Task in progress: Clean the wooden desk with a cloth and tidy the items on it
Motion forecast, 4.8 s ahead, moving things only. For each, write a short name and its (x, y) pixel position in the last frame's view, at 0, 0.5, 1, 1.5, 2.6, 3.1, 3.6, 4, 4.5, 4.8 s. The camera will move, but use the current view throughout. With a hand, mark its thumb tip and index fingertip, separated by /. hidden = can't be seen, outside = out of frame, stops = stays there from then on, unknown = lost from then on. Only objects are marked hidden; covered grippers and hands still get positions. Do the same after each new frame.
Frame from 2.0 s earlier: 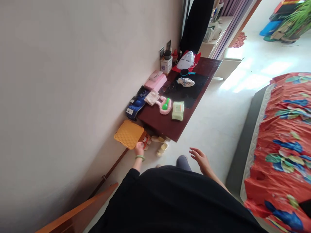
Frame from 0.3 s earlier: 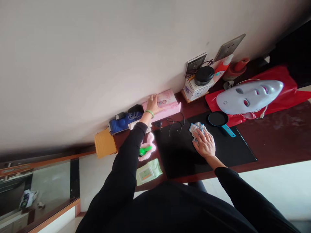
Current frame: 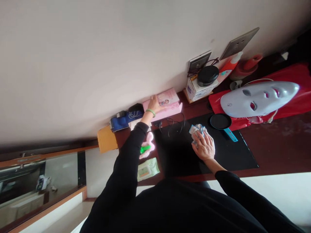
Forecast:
grey and blue cleaning cloth: (198, 133) (201, 135) (202, 137) (180, 161) (199, 134) (198, 133) (182, 116) (148, 106) (167, 98) (147, 114)
small pink booklet: (165, 99) (170, 112) (182, 151) (183, 149) (182, 159) stops
black cable: (173, 126) (173, 126) (173, 126) (173, 126) (177, 123) (162, 131) (149, 130) (138, 128) stops
left hand: (168, 109)/(156, 96) (171, 124)/(163, 110) (182, 162)/(169, 147) (180, 161)/(168, 147) (178, 133)/(179, 129) (157, 131)/(157, 128) unknown
right hand: (192, 143)/(193, 134) (193, 143)/(192, 135) (201, 136)/(197, 130) (185, 166)/(176, 161) (194, 141)/(194, 130) (195, 141)/(193, 131) (183, 116)/(180, 109) (150, 112)/(147, 105) (170, 105)/(166, 96) (151, 118)/(145, 114)

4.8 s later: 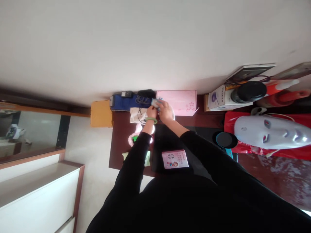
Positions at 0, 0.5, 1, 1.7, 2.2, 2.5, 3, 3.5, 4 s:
grey and blue cleaning cloth: (158, 105) (191, 117) (191, 133) (193, 106) (178, 113) (177, 101) (188, 102) (161, 116) (163, 132)
pink cardboard box: (177, 103) (176, 104) (175, 113) (135, 127) (128, 128) (127, 129) (126, 130) (125, 128) (126, 126)
left hand: (158, 105)/(159, 104) (160, 104)/(160, 107) (155, 110)/(150, 110) (113, 135)/(116, 133) (109, 140)/(111, 137) (108, 142)/(110, 138) (108, 143)/(111, 140) (106, 144)/(109, 139) (104, 141)/(108, 135)
right hand: (161, 111)/(155, 104) (191, 108)/(192, 105) (192, 125)/(193, 116) (186, 113)/(193, 103) (182, 115)/(179, 109) (172, 103)/(174, 97) (183, 108)/(188, 99) (167, 117)/(160, 115) (169, 132)/(161, 130)

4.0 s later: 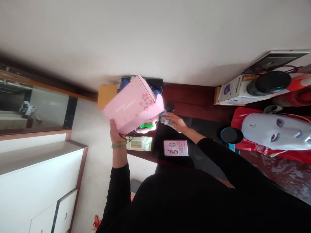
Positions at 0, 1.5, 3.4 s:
grey and blue cleaning cloth: (167, 120) (198, 91) (193, 127)
right hand: (173, 121)/(165, 118) (194, 97)/(196, 88) (191, 136)/(189, 127)

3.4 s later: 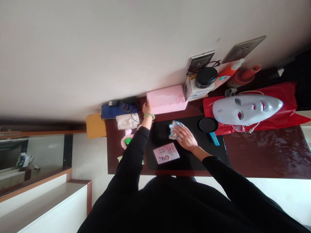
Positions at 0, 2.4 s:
grey and blue cleaning cloth: (175, 129) (183, 135)
right hand: (177, 138)/(172, 131) (183, 107)/(186, 106)

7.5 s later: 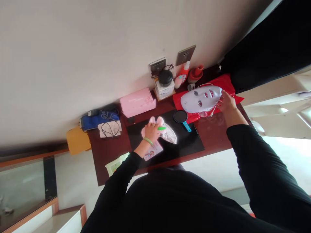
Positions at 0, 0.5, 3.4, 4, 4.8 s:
white face mask: (201, 99) (202, 95) (144, 102) stops
left hand: (158, 132)/(159, 125) (167, 133)/(162, 119) (131, 106)/(128, 105) (131, 106)/(128, 105) (159, 137)/(153, 122)
right hand: (220, 92)/(219, 93) (218, 89)/(222, 90) (154, 101)/(155, 99) (155, 101)/(158, 99) (160, 132)/(160, 129)

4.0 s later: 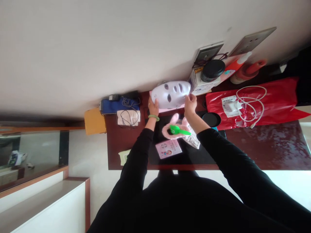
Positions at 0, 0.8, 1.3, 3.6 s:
green plastic brush: (179, 131) (181, 129) (179, 112) (185, 71)
left hand: (156, 96)/(152, 94) (180, 136)/(176, 118) (183, 116)/(178, 112) (189, 65)/(176, 67)
right hand: (185, 94)/(188, 93) (185, 131)/(185, 128) (188, 122)/(186, 118) (207, 118)/(206, 116)

